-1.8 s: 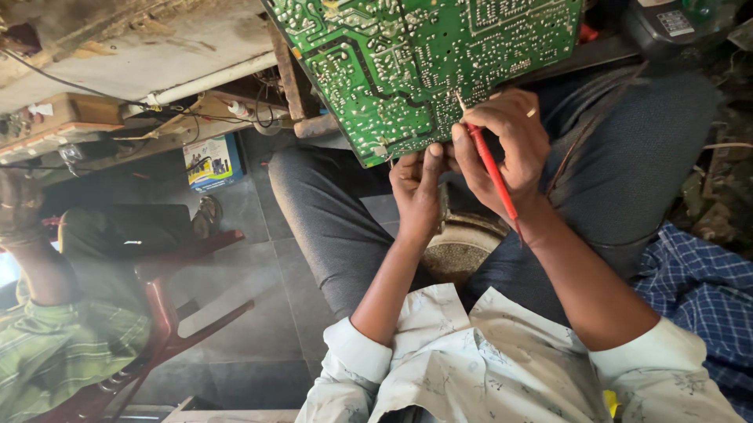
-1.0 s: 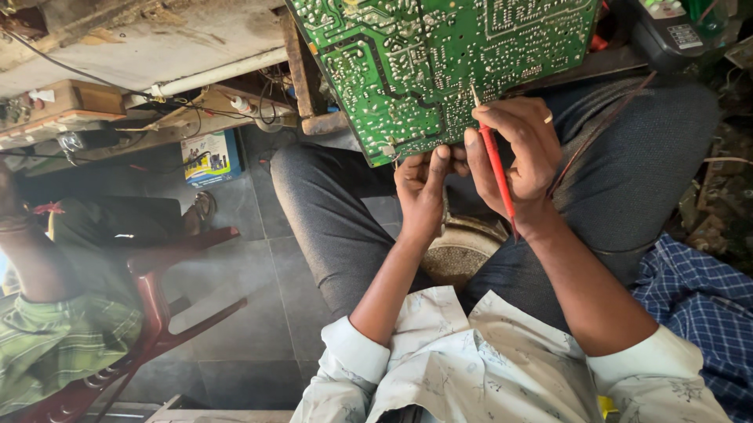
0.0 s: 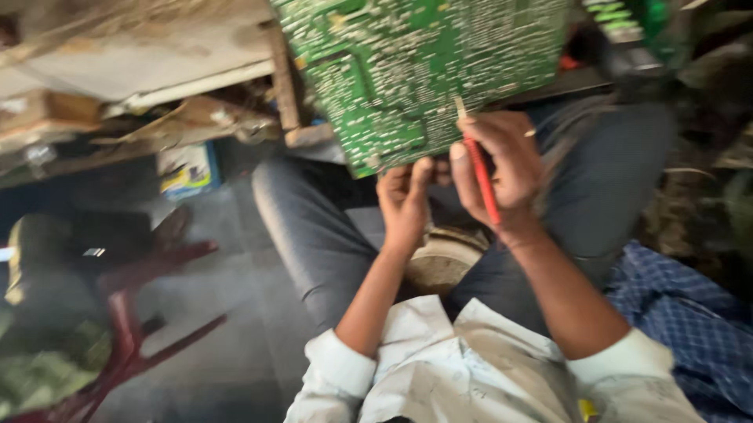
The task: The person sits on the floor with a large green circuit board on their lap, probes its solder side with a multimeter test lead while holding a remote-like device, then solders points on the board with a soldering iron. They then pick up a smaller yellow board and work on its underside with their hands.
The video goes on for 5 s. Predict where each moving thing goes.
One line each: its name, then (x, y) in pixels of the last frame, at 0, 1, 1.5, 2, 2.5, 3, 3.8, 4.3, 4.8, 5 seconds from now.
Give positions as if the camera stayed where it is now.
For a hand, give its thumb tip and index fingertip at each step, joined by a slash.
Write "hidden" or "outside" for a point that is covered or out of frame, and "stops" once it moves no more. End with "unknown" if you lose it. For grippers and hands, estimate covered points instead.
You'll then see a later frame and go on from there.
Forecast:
red multimeter test probe: (480, 176) (507, 218) (505, 220) (439, 188) (434, 183) hidden hidden hidden hidden hidden
soldering iron with pale lilac handle: hidden hidden hidden hidden hidden outside (650, 105) (523, 148) (535, 130) (526, 132)
large green circuit board: (418, 56) (417, 14) (417, 14) (417, 14) (417, 14) (417, 14) (417, 14) (415, 34) (412, 25) (415, 23)
left hand: (428, 161)/(437, 160) (457, 191)/(461, 182) (489, 247)/(497, 227) (478, 236)/(486, 216) (475, 222)/(474, 203) (430, 222)/(427, 211) (327, 156)/(330, 143) (281, 83)/(303, 48) (293, 74)/(311, 43) (289, 63)/(311, 35)
right hand: (460, 142)/(467, 120) (493, 195)/(492, 175) (514, 213)/(506, 179) outside unknown

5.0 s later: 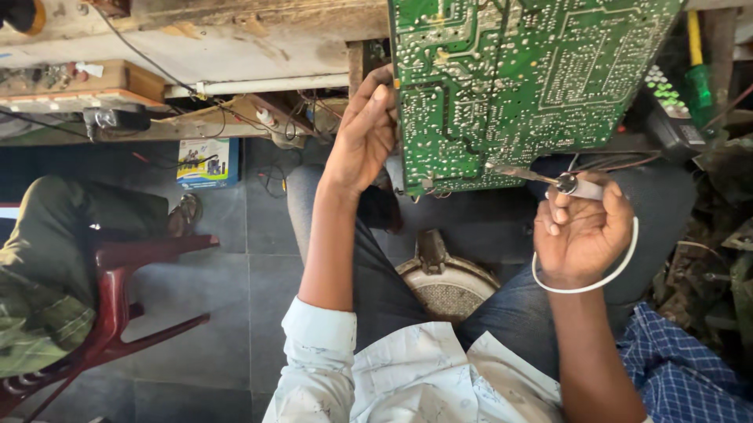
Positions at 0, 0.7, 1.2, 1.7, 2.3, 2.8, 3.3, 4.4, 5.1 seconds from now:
soldering iron with pale lilac handle: (574, 186) (527, 199) (505, 200) (499, 202) (493, 202) (474, 206) stops
left hand: (382, 87)/(401, 67) (379, 89)/(400, 69) (379, 87)/(400, 70) (394, 100)/(401, 72) stops
right hand: (619, 191)/(584, 186) (545, 226)/(549, 192) (506, 219)/(519, 199) (499, 218)/(512, 199) (490, 217)/(503, 200) (476, 222)/(473, 207) (476, 222)/(475, 205) (481, 223)/(480, 207) (476, 220)/(472, 205)

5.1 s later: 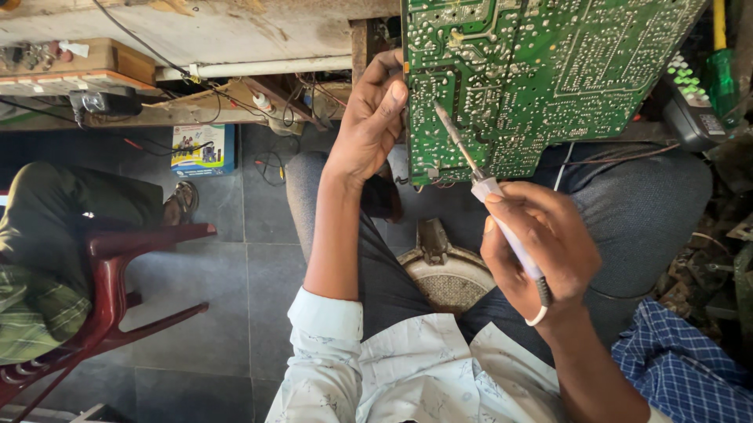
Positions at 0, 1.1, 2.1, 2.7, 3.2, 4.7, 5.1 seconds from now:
soldering iron with pale lilac handle: (489, 195) (519, 182) (567, 116) (532, 176) (509, 187) (507, 189) outside
right hand: (492, 214)/(491, 198) (522, 203)/(532, 182) (607, 121)/(581, 113) (535, 192)/(546, 171) (517, 203)/(511, 188) (521, 210)/(524, 188) outside

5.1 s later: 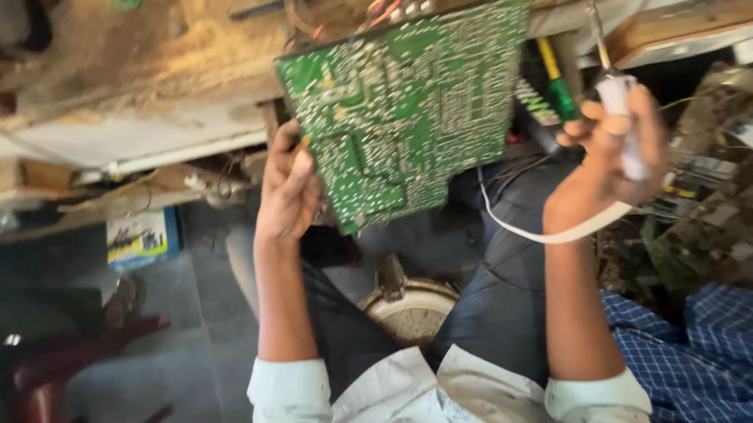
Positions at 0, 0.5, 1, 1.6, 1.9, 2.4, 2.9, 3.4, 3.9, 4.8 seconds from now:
soldering iron with pale lilac handle: (615, 100) (587, 66) (566, 20) (584, 49) (450, 218) (413, 223) (411, 223) (410, 223) (408, 227) (400, 234)
right hand: (604, 129)/(626, 98) (567, 93)/(587, 61) (559, 43)/(570, 19) (577, 132)/(565, 120) (463, 242)/(468, 210) (419, 234)/(424, 218) (417, 235)/(416, 216) (418, 234)/(416, 216) (416, 239)/(414, 221) (403, 249)/(404, 230)

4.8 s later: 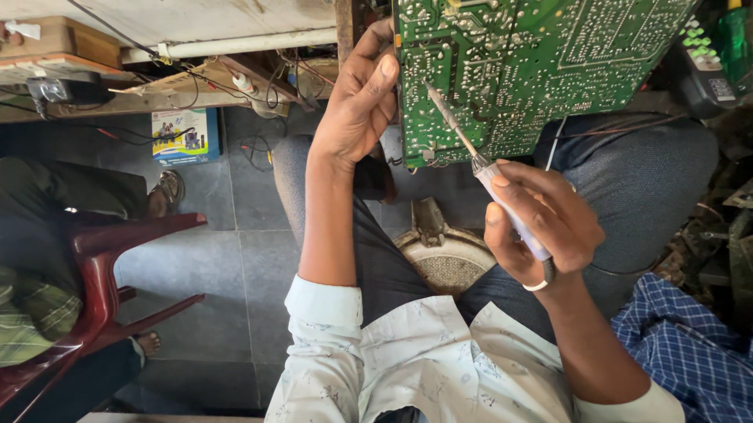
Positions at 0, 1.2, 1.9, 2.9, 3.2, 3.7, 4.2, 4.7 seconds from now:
soldering iron with pale lilac handle: (492, 180) (487, 181) (489, 186) outside outside (592, 169) (483, 180) (476, 180)
large green circuit board: (524, 39) (523, 38) (524, 42) (500, 31) (516, 25) (531, 31) stops
left hand: (390, 66)/(404, 29) (387, 61)/(413, 38) (387, 62)/(406, 32) (385, 63)/(377, 20) (389, 74)/(379, 29) (397, 66)/(388, 28) stops
right hand: (490, 198)/(499, 177) (486, 200)/(490, 181) (498, 208)/(501, 188) outside outside (615, 184)/(628, 161) (481, 191)/(496, 170) (474, 194)/(485, 170)

